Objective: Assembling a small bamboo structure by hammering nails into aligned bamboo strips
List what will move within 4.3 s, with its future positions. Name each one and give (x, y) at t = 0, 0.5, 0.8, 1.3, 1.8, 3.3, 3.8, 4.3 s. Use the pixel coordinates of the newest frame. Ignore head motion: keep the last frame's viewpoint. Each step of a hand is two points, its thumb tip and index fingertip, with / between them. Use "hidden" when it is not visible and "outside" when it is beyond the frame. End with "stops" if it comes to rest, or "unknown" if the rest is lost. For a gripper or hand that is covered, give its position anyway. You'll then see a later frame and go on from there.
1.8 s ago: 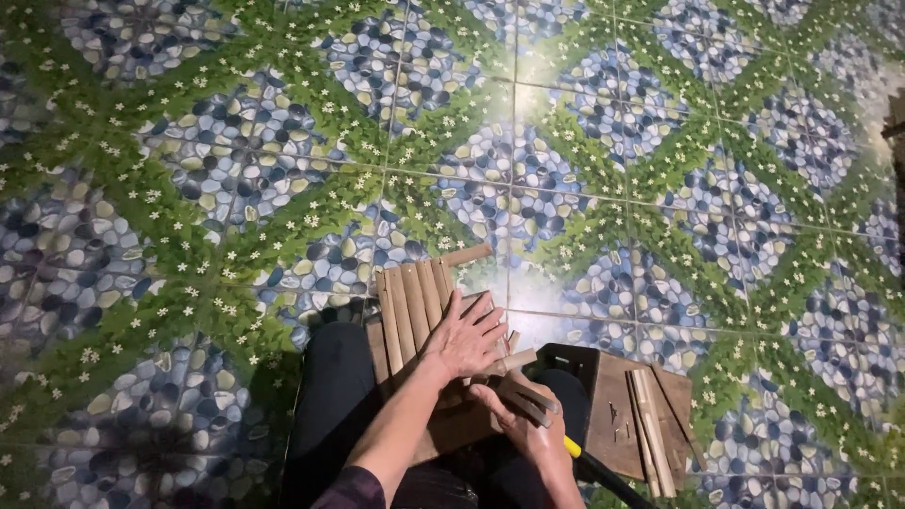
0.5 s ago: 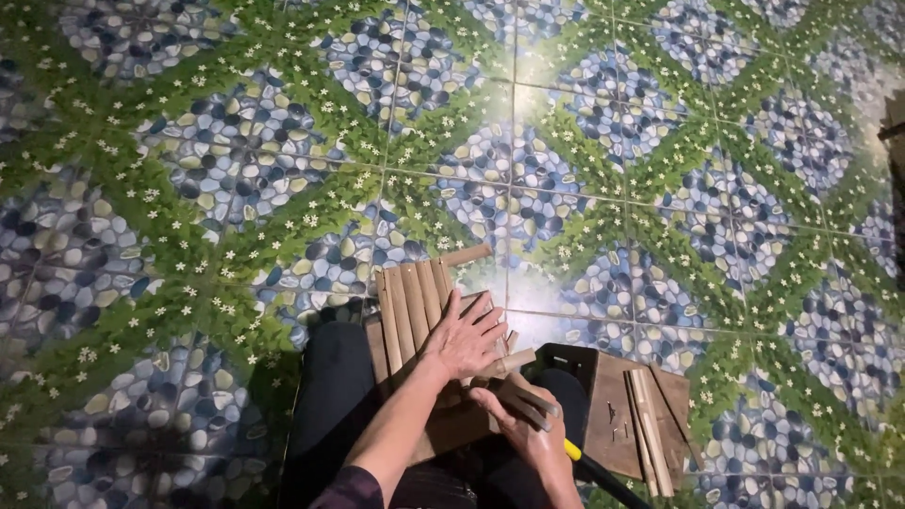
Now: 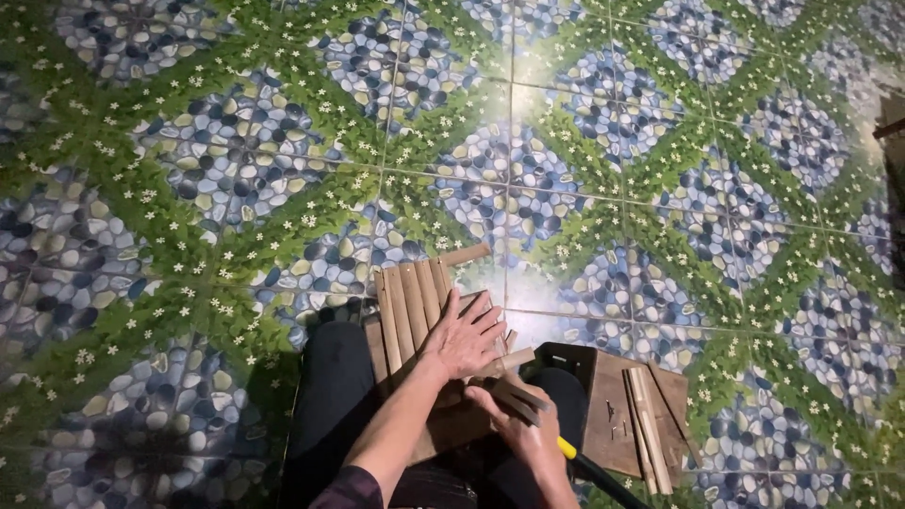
bamboo slat panel with two crosspieces: (427, 320) (428, 320) (427, 320) (429, 321) (429, 328) (418, 332) stops
claw hammer with yellow and black handle: (560, 443) (552, 440) (565, 445) (558, 445) (565, 469) (544, 431) stops
left hand: (501, 350)/(508, 321) (501, 348)/(508, 322) (503, 350)/(510, 322) (504, 352)/(511, 321) (478, 359)/(489, 328) (470, 409)/(473, 358) (472, 411)/(472, 359) (467, 404)/(472, 358)
right hand: (470, 391)/(499, 403) (464, 390)/(492, 378) (472, 390)/(503, 404) (470, 391)/(501, 403) (491, 414)/(521, 434) (492, 388)/(503, 406) (486, 392)/(518, 411) (500, 395)/(488, 401)

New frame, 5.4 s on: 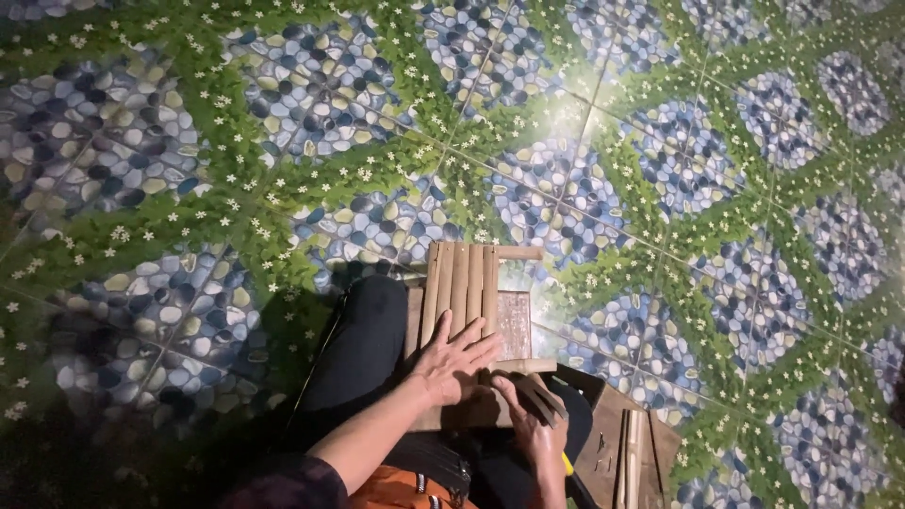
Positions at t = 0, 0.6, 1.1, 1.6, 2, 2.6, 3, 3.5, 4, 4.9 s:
bamboo slat panel with two crosspieces: (460, 307) (460, 307) (459, 308) (461, 311) (476, 324) (468, 286) (455, 271) (474, 301) (472, 305) (467, 323)
claw hammer with yellow and black handle: (557, 448) (561, 442) (569, 436) (561, 439) (569, 445) (569, 451) (512, 411) (509, 423) stops
left hand: (470, 383)/(503, 347) (493, 394)/(503, 344) (476, 344)/(480, 306) (446, 277)/(414, 238) (458, 308)/(435, 253) (433, 276)/(422, 256) (409, 248)/(395, 234) (427, 274)/(420, 258) (423, 277)/(414, 268) (425, 279)/(415, 267)
right hand: (521, 389)/(494, 375) (513, 386)/(510, 385) (535, 378)/(531, 375) (538, 380)/(531, 395) (548, 395)/(531, 421) (515, 363)/(523, 352) (477, 377)/(491, 345) (533, 390)/(529, 378) (505, 422)/(507, 422) (515, 442)/(513, 431)

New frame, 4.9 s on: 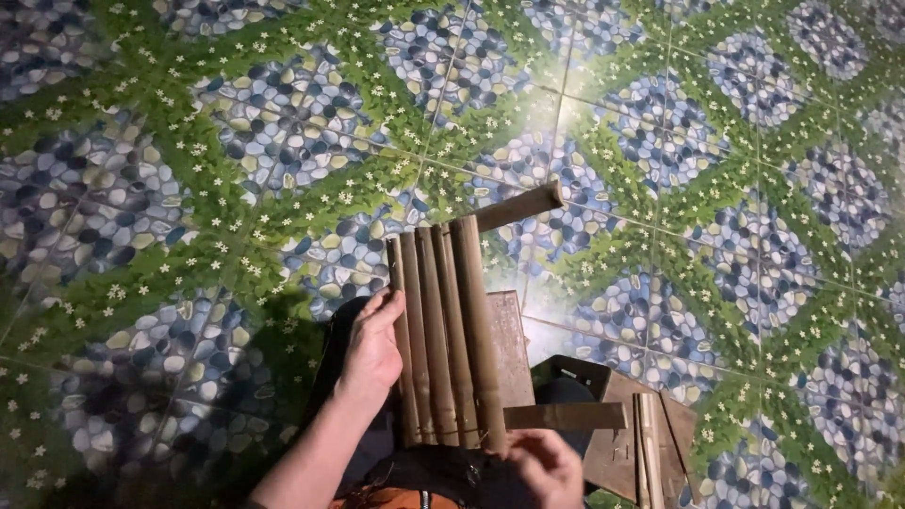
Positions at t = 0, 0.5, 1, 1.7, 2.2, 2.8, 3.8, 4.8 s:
bamboo slat panel with two crosspieces: (450, 336) (482, 371) (498, 363) (531, 343) (514, 342) (467, 298) (485, 343) (487, 340)
claw hammer with yellow and black handle: (506, 430) (506, 430) (506, 430) (506, 430) (506, 430) (508, 434) (537, 446) (481, 417)
left hand: (401, 299)/(392, 288) (468, 309)/(458, 289) (497, 303)/(501, 282) (461, 383)/(460, 357) (467, 393)/(465, 368) (417, 352)/(411, 320) (426, 379)/(412, 337) (400, 365)/(428, 343)
right hand: (511, 450)/(509, 438) (522, 458)/(536, 386) (535, 373)/(529, 369) (552, 361)/(532, 344) (530, 362)/(509, 351) (476, 413)/(477, 378) (519, 434)/(516, 434) (464, 399)/(468, 425)

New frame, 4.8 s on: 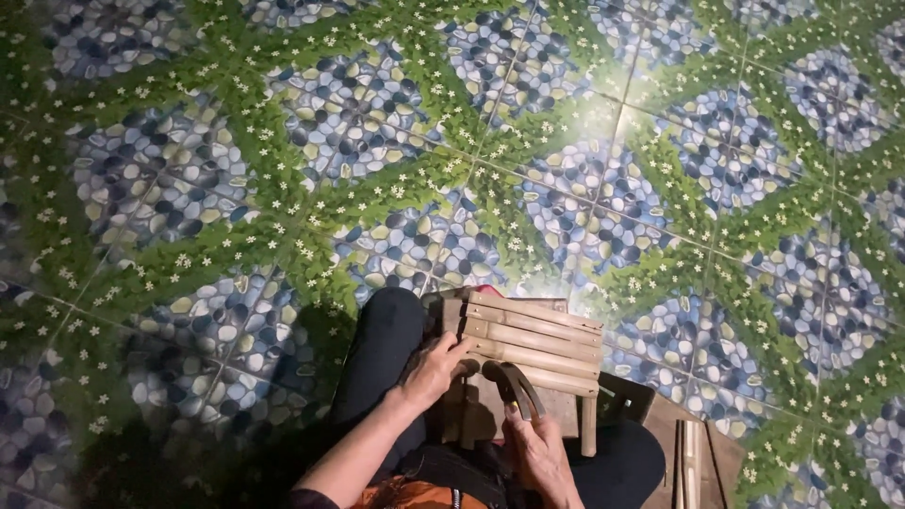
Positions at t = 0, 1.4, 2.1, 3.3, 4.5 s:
claw hammer with yellow and black handle: (526, 423) (481, 413) stops
left hand: (441, 361)/(471, 342) (440, 361)/(470, 345) (462, 359)/(473, 342) stops
right hand: (508, 402)/(509, 428) (495, 398)/(507, 432) (490, 394)/(503, 430) (484, 389)/(500, 421) (488, 386)/(494, 412)

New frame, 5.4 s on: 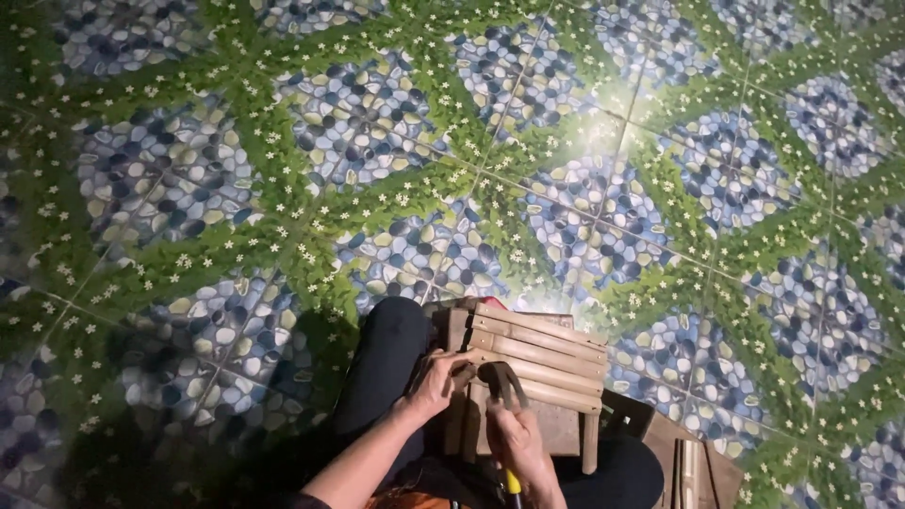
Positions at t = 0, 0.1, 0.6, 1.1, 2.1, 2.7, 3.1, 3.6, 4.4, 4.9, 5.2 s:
left hand: (476, 368)/(482, 353) (477, 367)/(479, 350) (475, 367)/(480, 350) (469, 368)/(481, 350) (477, 329)/(466, 293) (472, 325)/(477, 299) stops
right hand: (489, 399)/(500, 441) (491, 400)/(500, 428) (490, 403)/(495, 421) (490, 400)/(498, 423) (495, 399)/(504, 439) (497, 397)/(496, 406) (490, 402)/(492, 419) (488, 395)/(498, 427) (490, 401)/(497, 422) (494, 400)/(497, 430) (488, 395)/(494, 421)

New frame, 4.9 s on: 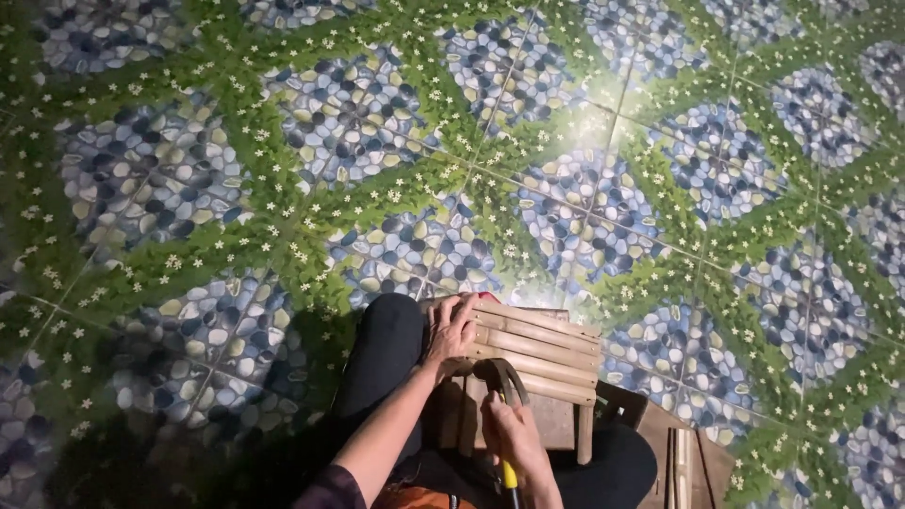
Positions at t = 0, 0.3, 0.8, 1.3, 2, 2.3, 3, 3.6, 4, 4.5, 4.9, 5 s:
claw hammer with yellow and black handle: (506, 430) (502, 428) (501, 432) (496, 429) (501, 427) (501, 426) (501, 428) (522, 429) (526, 440) (512, 448) stops
left hand: (470, 322)/(477, 296) (468, 323)/(476, 297) (468, 325)/(476, 297) (468, 322)/(477, 296) (470, 322)/(478, 297) (470, 322)/(478, 296) (469, 324)/(477, 298) (469, 324)/(475, 298) (446, 380)/(469, 352) (452, 372)/(470, 348) (456, 377)/(465, 346) (458, 382)/(463, 350)
right hand: (489, 397)/(493, 427) (483, 393)/(490, 418) (482, 407)/(481, 396) (484, 399)/(475, 405) (486, 387)/(490, 418) (489, 384)/(495, 414) (487, 398)/(485, 407) (512, 391)/(501, 413) (518, 399)/(515, 457) (494, 425)/(504, 461) stops

